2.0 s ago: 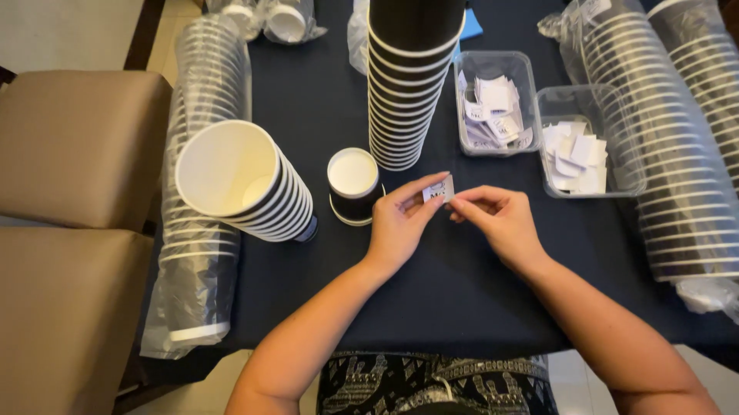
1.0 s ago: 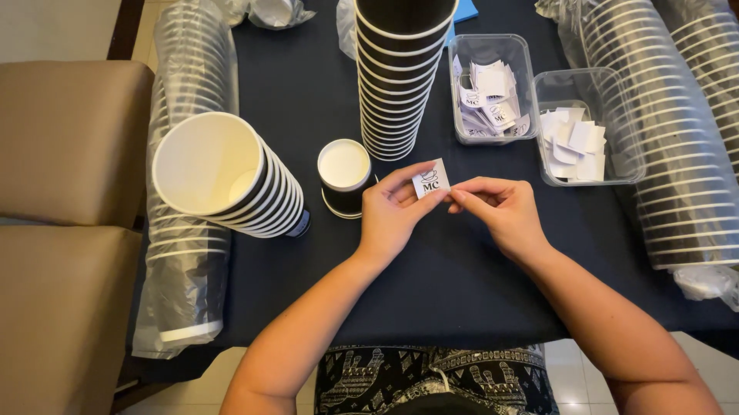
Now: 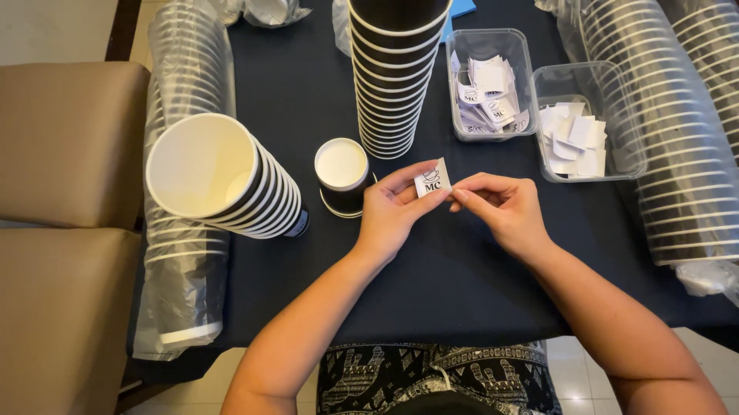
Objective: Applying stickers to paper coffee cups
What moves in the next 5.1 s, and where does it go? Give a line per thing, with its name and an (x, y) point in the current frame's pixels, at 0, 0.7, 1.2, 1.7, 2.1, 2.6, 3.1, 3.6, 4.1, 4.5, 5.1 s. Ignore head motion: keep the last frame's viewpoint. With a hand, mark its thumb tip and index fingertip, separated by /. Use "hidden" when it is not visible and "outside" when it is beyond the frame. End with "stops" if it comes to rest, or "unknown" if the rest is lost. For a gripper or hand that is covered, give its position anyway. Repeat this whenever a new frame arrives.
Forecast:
black paper cup: hidden hidden hidden hidden hidden hidden hidden hidden (395, 227) (394, 212) (435, 167)
black paper cup: (343, 175) (343, 175) (343, 175) (343, 175) (343, 175) (343, 175) (343, 175) (403, 178) (459, 222) (446, 229) (520, 169)
white MC logo sticker: (432, 179) (433, 180) (433, 181) (447, 188) (449, 191) (455, 180) (437, 153) (413, 120) (572, 199) (507, 289) (607, 83)
white sticker backing paper: hidden hidden hidden (453, 190) (602, 152) (583, 133) (583, 133) hidden hidden hidden hidden
left hand: (447, 195)/(432, 162) (448, 196)/(435, 164) (447, 197)/(434, 163) (449, 195)/(450, 190) (428, 190)/(435, 187) (451, 202)/(449, 188) (462, 300)/(479, 273) (461, 284)/(465, 267) (392, 236)/(402, 188) (385, 197)/(416, 178) (398, 173)/(441, 161)
right hand: (455, 195)/(451, 194) (456, 196)/(453, 194) (456, 196)/(453, 195) (453, 201)/(453, 199) (591, 121)/(587, 124) (486, 186)/(475, 184) (436, 195)/(449, 154) (396, 186)/(440, 127) (489, 211)/(577, 202) (457, 262)/(494, 201) (521, 145)/(618, 106)

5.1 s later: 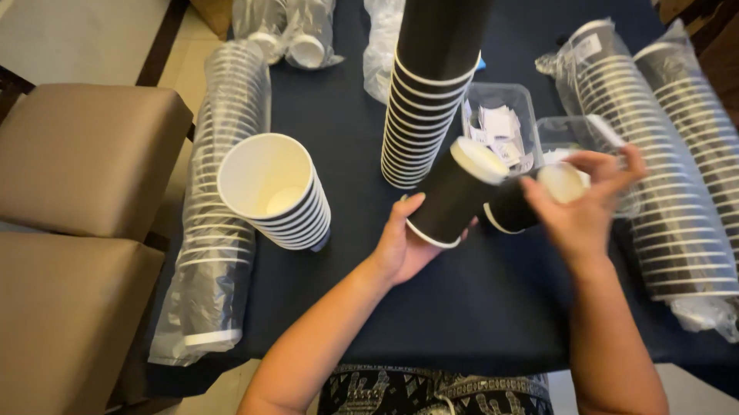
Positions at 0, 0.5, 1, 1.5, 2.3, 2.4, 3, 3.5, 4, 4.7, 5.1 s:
black paper cup: (455, 194) (477, 210) (450, 208) (458, 207) (457, 223) (461, 222) (458, 212) (455, 213) (456, 210) stops
white MC logo sticker: (605, 131) (589, 174) (504, 264) (481, 279) (513, 218) (513, 211) (505, 217) (521, 201) (526, 214) (469, 216) (468, 215)
left hand: (423, 197)/(459, 190) (473, 251)/(433, 181) (434, 197)/(439, 185) (449, 218)/(463, 206) (452, 211)/(452, 188) (449, 209)/(452, 187) (437, 203)/(432, 176) (458, 223)/(454, 195) (457, 214)/(452, 189) (443, 211)/(453, 191) (457, 222)/(455, 190)
right hand: (530, 180)/(616, 151) (554, 208)/(612, 161) (452, 257)/(498, 209) (469, 267)/(494, 272) (488, 240)/(527, 216) (477, 238)/(524, 212) (451, 243)/(515, 214) (462, 253)/(530, 201) (541, 204)/(529, 211) (476, 199)/(486, 206) (475, 201)/(486, 208)

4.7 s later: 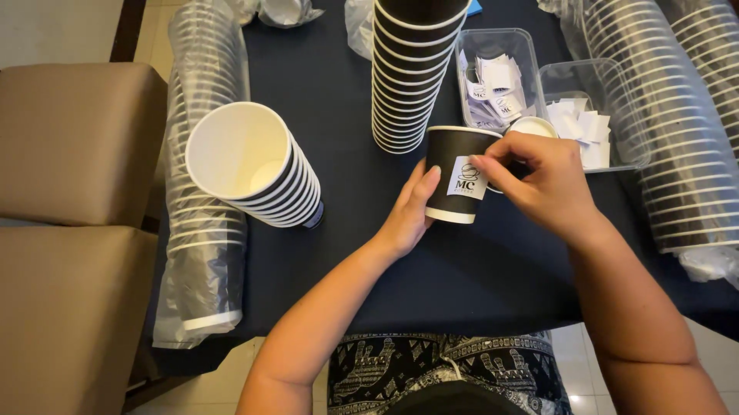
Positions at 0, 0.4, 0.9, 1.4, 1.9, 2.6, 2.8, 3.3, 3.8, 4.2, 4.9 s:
black paper cup: (458, 174) (460, 174) (462, 179) (474, 187) (475, 187) (274, 71) (238, 143) stops
black paper cup: (528, 135) (528, 135) (528, 135) (528, 135) (528, 135) (528, 135) (528, 135) (515, 161) (452, 164) (449, 173) (449, 163)
white MC logo sticker: (468, 178) (467, 177) (471, 183) (479, 189) (482, 201) hidden hidden hidden hidden hidden hidden
white MC logo sticker: hidden hidden hidden hidden hidden hidden hidden hidden (504, 92) (509, 82) (468, 184)
left hand: (439, 174)/(450, 151) (455, 184)/(452, 150) (454, 182)/(452, 153) (458, 187)/(464, 164) (448, 192)/(444, 151) (453, 162)/(431, 129) (488, 121)/(396, 154) (479, 189)/(453, 155) (473, 196)/(408, 113) (475, 193)/(445, 145) (471, 191)/(471, 181)
right hand: (475, 159)/(486, 165) (473, 161)/(486, 167) (464, 162)/(499, 166) (476, 179)/(513, 185) (481, 161)/(520, 183) (240, 153)/outside (255, 237)/(293, 58) (511, 156)/(545, 127) (497, 101)/(495, 82) (514, 93)/(504, 86) (483, 191)/(487, 184)

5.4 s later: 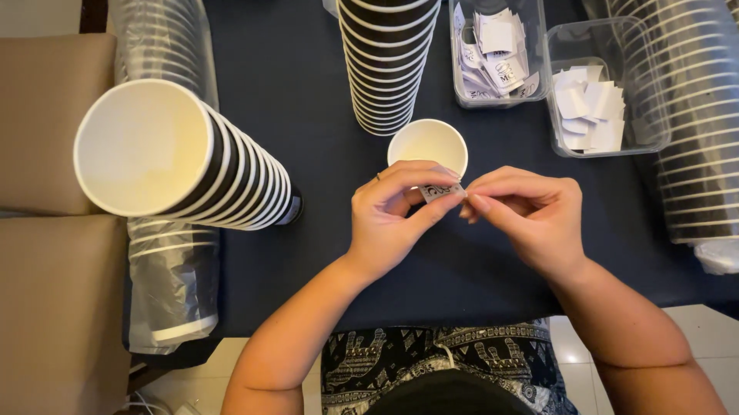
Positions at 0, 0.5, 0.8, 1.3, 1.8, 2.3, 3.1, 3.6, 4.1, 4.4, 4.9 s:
black paper cup: (427, 154) (427, 154) (427, 154) (427, 154) (427, 154) (427, 154) (427, 154) (427, 154) (445, 163) (442, 159) (439, 169)
white MC logo sticker: (442, 191) (445, 196) (444, 196) (445, 195) (447, 197) (448, 192) (435, 162) (450, 166) (543, 88) (525, 126) (471, 177)
white sticker backing paper: hidden hidden hidden hidden hidden (462, 201) (607, 87) (607, 96) stops
left hand: (459, 200)/(452, 182) (464, 205)/(456, 183) (463, 206)/(455, 184) (464, 206)/(456, 184) (474, 218)/(469, 189) (465, 203)/(457, 191) (413, 177)/(408, 179) (448, 204)/(418, 169) (436, 160)/(427, 127) (425, 153)/(435, 131) (423, 172)/(403, 127)
right hand: (467, 202)/(469, 202) (469, 206)/(471, 208) (469, 207)/(470, 210) (468, 206)/(469, 209) (470, 208)/(473, 205) (467, 206)/(471, 203) (616, 93)/(642, 91) (480, 170)/(487, 171) (564, 129)/(566, 100) (536, 160)/(547, 126) (484, 175)/(494, 186)

